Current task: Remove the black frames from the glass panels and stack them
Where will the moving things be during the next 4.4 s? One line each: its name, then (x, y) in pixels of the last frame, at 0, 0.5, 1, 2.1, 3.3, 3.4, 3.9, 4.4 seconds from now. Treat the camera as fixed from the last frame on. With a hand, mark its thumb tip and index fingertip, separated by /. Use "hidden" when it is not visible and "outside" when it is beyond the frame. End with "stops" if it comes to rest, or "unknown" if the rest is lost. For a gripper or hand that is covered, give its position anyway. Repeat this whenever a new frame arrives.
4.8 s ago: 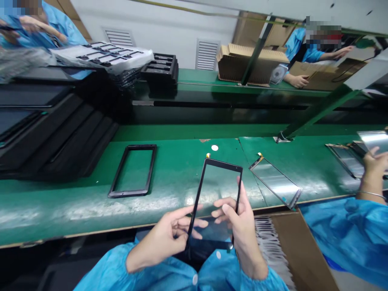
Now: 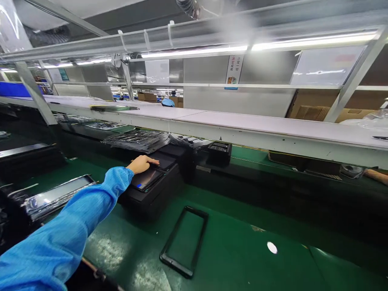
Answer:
black plastic frame: (185, 239) (188, 236) (201, 230) outside outside outside outside outside
left hand: (158, 164)/(158, 163) (189, 200)/(189, 195) (201, 200)/(202, 193) (254, 283)/(258, 262) outside/(257, 285) outside outside outside/(250, 287)

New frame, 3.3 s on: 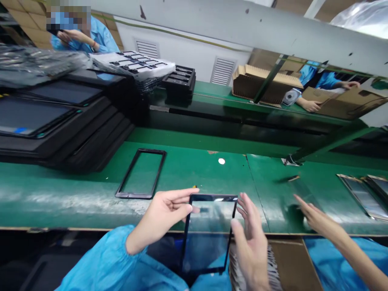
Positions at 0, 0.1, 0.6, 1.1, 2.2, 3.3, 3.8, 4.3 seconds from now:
black plastic frame: (208, 234) (208, 238) (206, 244) (204, 229) (216, 229) (200, 244) (203, 247) (211, 231)
glass touch panel: (208, 234) (209, 238) (209, 242) (206, 227) (216, 227) (201, 242) (207, 245) (213, 230)
left hand: (195, 206)/(199, 191) (195, 213)/(200, 198) (192, 211)/(197, 200) (191, 203)/(194, 193) (192, 207)/(194, 184) (199, 209)/(205, 202) (201, 221)/(207, 206) (192, 208)/(192, 195)
right hand: (233, 217)/(241, 196) (241, 211)/(240, 194) (239, 208)/(233, 205) (239, 210)/(230, 218) (250, 218)/(249, 214) (238, 209)/(225, 212) (227, 215)/(218, 229) (257, 216)/(243, 205)

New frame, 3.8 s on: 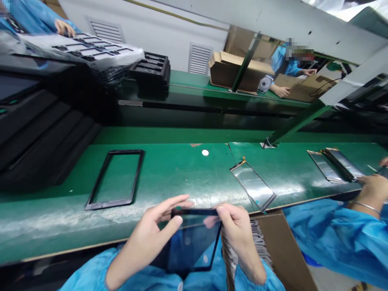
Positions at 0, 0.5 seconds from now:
black plastic frame: (193, 240) (199, 223)
glass touch panel: (193, 240) (199, 223)
left hand: (185, 217)/(191, 200) (174, 206)/(174, 193)
right hand: (210, 206)/(203, 222) (239, 201)/(227, 192)

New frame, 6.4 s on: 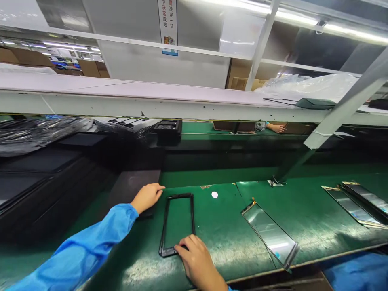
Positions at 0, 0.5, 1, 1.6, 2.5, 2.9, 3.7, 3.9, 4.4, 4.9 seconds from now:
black plastic frame: (178, 223) (180, 219) (201, 239) (216, 250) (220, 266) (220, 266) (219, 286) (218, 287) (212, 281) (209, 272)
glass touch panel: (270, 234) (269, 233) (260, 267) (230, 277) (220, 266) (219, 264) (219, 277) (219, 277) (212, 274) (210, 265)
black plastic frame: (177, 226) (183, 221) stops
left hand: (161, 191)/(161, 186) (174, 198)/(174, 192) (190, 215)/(190, 202) (200, 235)/(203, 222) (201, 236)/(201, 219) (201, 235)/(201, 219) (202, 255)/(204, 238) (199, 254)/(202, 239) (203, 258)/(209, 240) (190, 244)/(185, 235)
right hand: (182, 253)/(174, 249) (257, 250)/(261, 232) (265, 273)/(272, 248) (237, 263)/(241, 242) (231, 268)/(240, 244) (232, 266)/(241, 244) (238, 242)/(235, 240) (239, 243)/(235, 242) (232, 247)/(225, 249) (246, 248)/(242, 262)

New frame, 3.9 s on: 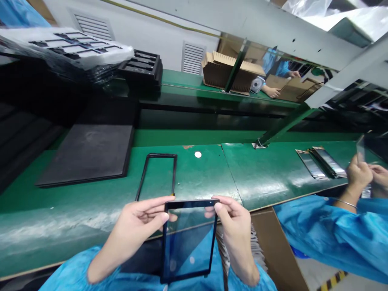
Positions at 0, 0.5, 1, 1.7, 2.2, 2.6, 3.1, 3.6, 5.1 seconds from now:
black plastic frame: (189, 240) (183, 234) (181, 227) (178, 238) (176, 237) (179, 244) (186, 243) (184, 224) (83, 159)
glass touch panel: (189, 240) (182, 235) (181, 226) (177, 238) (175, 237) (179, 244) (186, 243) (184, 224) (83, 159)
left hand: (171, 214)/(176, 199) (175, 215)/(184, 198) (161, 205)/(157, 195) (181, 211)/(185, 211) (181, 210)/(191, 207) (176, 208)/(183, 207) (182, 229)/(192, 204) (159, 206)/(157, 188) (50, 164)/(33, 148)
right hand: (215, 201)/(212, 199) (208, 205)/(200, 205) (222, 204)/(216, 214) (214, 215)/(213, 210) (210, 206)/(200, 198) (212, 203)/(204, 211) (194, 210)/(190, 213) (217, 207)/(216, 199) (209, 193)/(207, 188)

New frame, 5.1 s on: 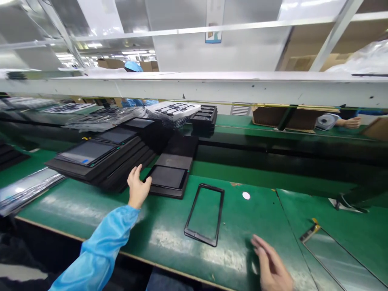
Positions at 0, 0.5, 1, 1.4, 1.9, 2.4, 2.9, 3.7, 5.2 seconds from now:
black plastic frame: (205, 213) (201, 210) (224, 237) (237, 249) (246, 272) (246, 279) (245, 271) outside (239, 281)
glass touch panel: (343, 263) (319, 280) outside outside (261, 290) (257, 283) (253, 269) outside (282, 273)
left hand: (153, 175)/(149, 165) (206, 183)/(204, 179) (215, 208)/(217, 187) (221, 226)/(228, 210) (229, 237)/(231, 216) (228, 237)/(229, 215) (228, 234)/(227, 213) (230, 255)/(233, 238) (220, 237)/(215, 226)

